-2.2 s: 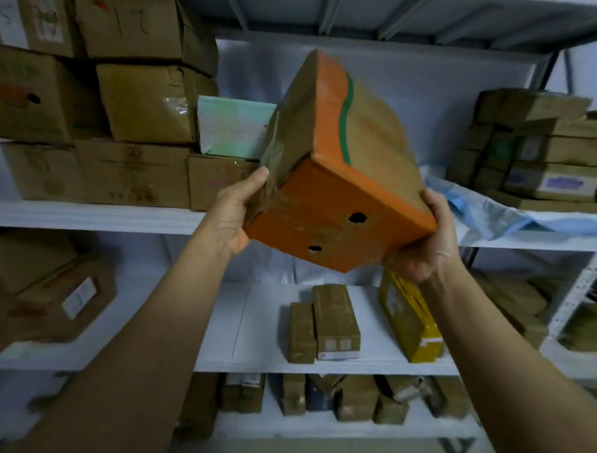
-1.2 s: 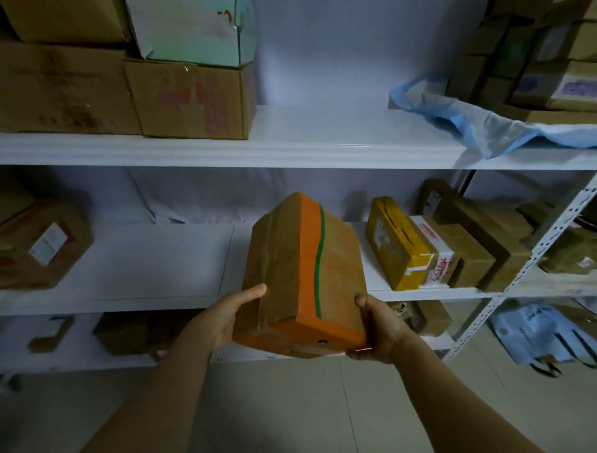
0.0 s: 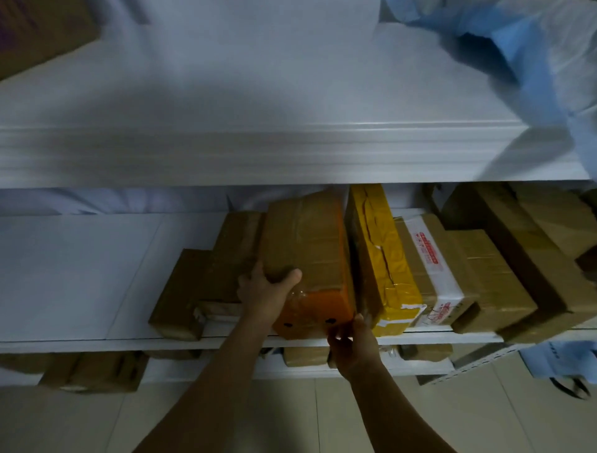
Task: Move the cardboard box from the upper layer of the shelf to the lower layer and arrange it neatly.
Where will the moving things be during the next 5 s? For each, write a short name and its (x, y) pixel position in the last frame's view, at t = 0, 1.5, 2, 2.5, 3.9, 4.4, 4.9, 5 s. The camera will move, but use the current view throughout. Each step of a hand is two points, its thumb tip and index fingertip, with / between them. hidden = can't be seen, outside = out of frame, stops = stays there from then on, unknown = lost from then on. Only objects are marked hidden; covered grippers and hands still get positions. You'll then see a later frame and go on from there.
orange and brown box with holes: (308, 262) (322, 270) stops
small narrow brown box with label: (182, 292) (176, 286) (241, 231) (503, 242) hidden hidden hidden hidden
left hand: (299, 268)/(264, 258) (198, 319)/(159, 296) (234, 257)/(223, 231) (377, 249)/(376, 254) outside unknown
right hand: (351, 313)/(344, 314) (241, 342)/(236, 344) (238, 259)/(256, 256) (511, 265)/(500, 276) outside unknown

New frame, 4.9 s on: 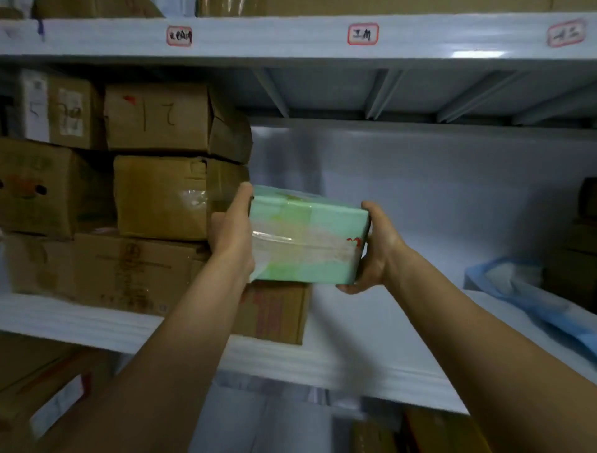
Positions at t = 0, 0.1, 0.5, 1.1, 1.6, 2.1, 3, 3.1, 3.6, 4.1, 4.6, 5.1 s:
mint green box: (306, 237) (320, 241) (394, 326) outside outside outside outside outside (408, 448) stops
brown box with pink print: (271, 311) (271, 311) (271, 311) (271, 311) (271, 311) (271, 311) (271, 311) (271, 311) (271, 311) (252, 289) (303, 329) (350, 449)
left hand: (250, 177)/(258, 206) (272, 187)/(277, 211) (337, 330)/(359, 331) outside outside (382, 430)/outside (393, 435)/outside (392, 447)/outside (250, 378)/(264, 400) (196, 276)/(197, 279) (242, 280)/(249, 313) outside
right hand: (355, 203)/(342, 234) (371, 219)/(361, 243) (526, 413)/(440, 371) outside outside/(447, 450) (383, 433)/(424, 422) outside/(450, 448) outside (352, 363)/(348, 386) (323, 279)/(313, 288) (397, 294)/(371, 311) outside

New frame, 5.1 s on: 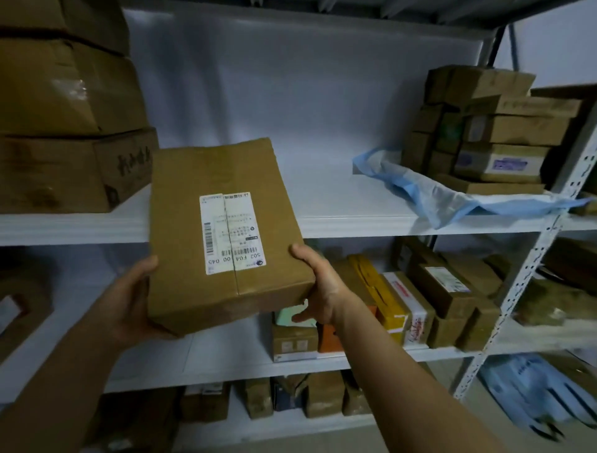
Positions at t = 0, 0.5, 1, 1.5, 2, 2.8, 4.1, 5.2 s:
brown box with pink print: (227, 238) (207, 324) (199, 373) (229, 330) (242, 320) hidden hidden hidden
brown box marked 12 with red spot: (65, 21) (65, 21) (65, 21) (65, 21) (65, 21) (65, 21) outside (95, 14)
left hand: (165, 252)/(190, 257) (106, 396)/(144, 373) (133, 378)/(149, 382) (195, 332)/(200, 340) (207, 327)/(205, 329) (116, 272)/(95, 279) outside (4, 12)/outside
right hand: (285, 248)/(284, 264) (236, 390)/(241, 369) (218, 370)/(228, 396) (250, 336)/(250, 349) (253, 333)/(247, 341) (132, 242)/(122, 249) outside/(62, 8) outside

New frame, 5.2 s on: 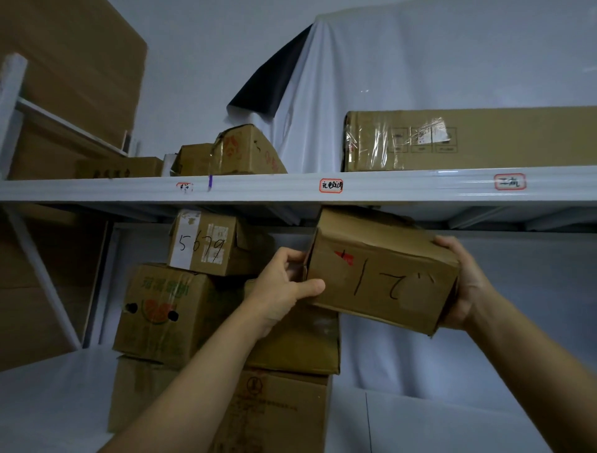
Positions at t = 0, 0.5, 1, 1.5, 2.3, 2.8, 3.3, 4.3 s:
brown box marked 12 with red spot: (382, 271) (361, 269) (317, 255) (332, 277) outside hidden hidden outside
long box with white tape marked 5679: (210, 243) (208, 241) (213, 237) (209, 247) (230, 420) outside outside outside
left hand: (325, 280)/(313, 256) (249, 259)/(191, 236) (245, 252)/(184, 216) (244, 268)/(162, 227) outside unknown
right hand: (427, 234)/(407, 262) (410, 235)/(390, 260) (354, 219)/(343, 247) (390, 233)/(365, 264) outside unknown

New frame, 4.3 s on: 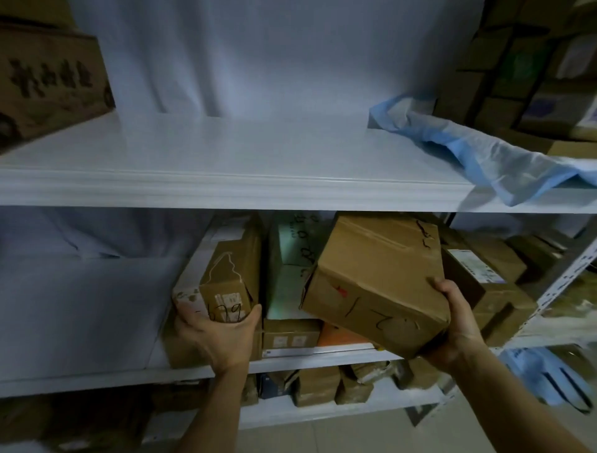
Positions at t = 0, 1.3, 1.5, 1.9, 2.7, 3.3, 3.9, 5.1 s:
brown box marked 12 with red spot: (378, 283) (415, 267) (417, 270) (426, 264) hidden hidden hidden (434, 261)
long box with white tape marked 5679: (222, 271) (203, 284) stops
yellowish tape-covered box: (35, 13) (35, 13) (35, 13) (35, 13) (35, 13) outside (56, 22) (264, 324)
left hand: (260, 307)/(179, 300) (414, 257)/(406, 262) (416, 261)/(401, 264) (408, 270)/(406, 271) outside outside outside outside/(150, 425)
right hand: (426, 278)/(408, 285) (477, 257)/(465, 263) (475, 265)/(469, 266) (461, 270)/(456, 275) (106, 161)/(90, 172) outside outside (307, 434)/(300, 423)

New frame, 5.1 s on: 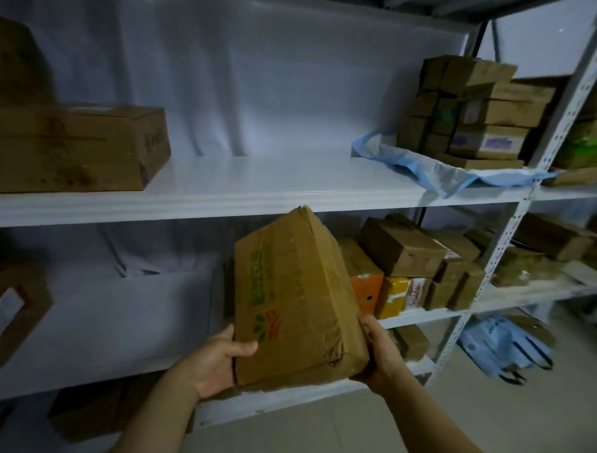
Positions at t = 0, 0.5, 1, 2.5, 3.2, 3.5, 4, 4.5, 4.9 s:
yellowish tape-covered box: (297, 301) (402, 295) (388, 270) (364, 245) (356, 240) (356, 240) hidden hidden hidden
wide brown box with round logo and black print: (84, 148) (84, 148) (84, 148) (84, 148) (84, 148) (84, 148) (80, 149) (86, 147) (105, 151)
left hand: (267, 355)/(269, 324) (383, 339)/(369, 321) (371, 307)/(367, 302) (357, 236)/(353, 234) (243, 218)/(251, 232) (95, 183)/(104, 194) outside outside outside/(1, 125)
right hand: (353, 315)/(345, 322) (450, 297)/(456, 305) (428, 264)/(430, 261) (391, 237)/(390, 238) (302, 196)/(300, 204) (203, 161)/(198, 169) (133, 140)/(136, 137) (128, 124)/(131, 130) (166, 123)/(164, 139)

